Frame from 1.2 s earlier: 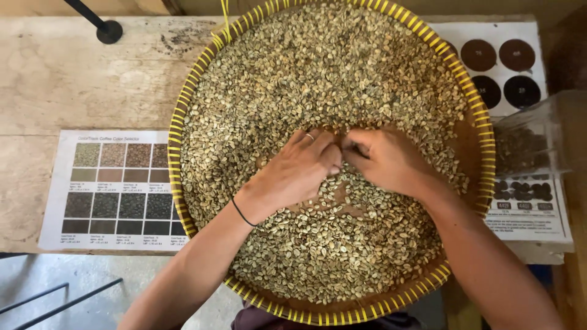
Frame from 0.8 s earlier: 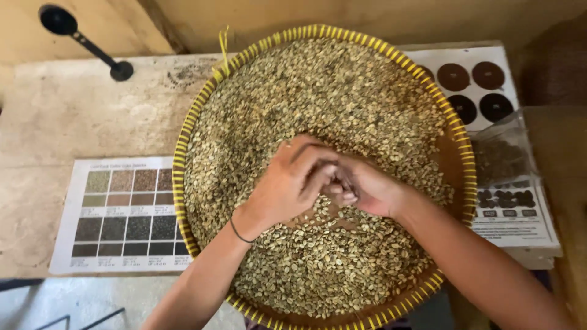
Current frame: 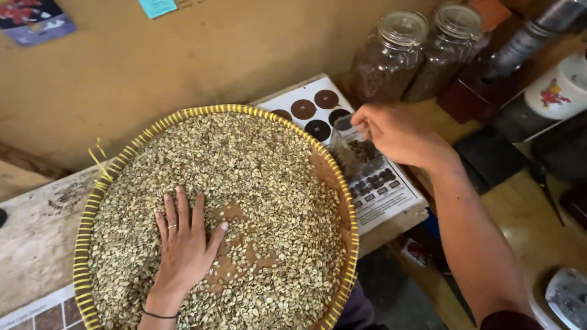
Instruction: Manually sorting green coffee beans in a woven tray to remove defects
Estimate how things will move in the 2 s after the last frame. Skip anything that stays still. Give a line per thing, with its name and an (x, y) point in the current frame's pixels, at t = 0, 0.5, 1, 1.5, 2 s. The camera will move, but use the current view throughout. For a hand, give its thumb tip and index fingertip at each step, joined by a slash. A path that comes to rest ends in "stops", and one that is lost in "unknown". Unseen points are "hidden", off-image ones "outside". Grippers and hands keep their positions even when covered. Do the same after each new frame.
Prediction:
pile of green coffee beans: (216, 229) (288, 194) (312, 185) (315, 186) (318, 186)
left hand: (224, 223)/(199, 193) (271, 160)/(246, 128) (364, 244)/(371, 194) (299, 173)/(316, 163) (258, 155)/(267, 153)
right hand: (374, 128)/(353, 127) (376, 128)/(358, 135) (342, 119)/(330, 105) (330, 147)/(323, 119) (318, 164)/(316, 159)

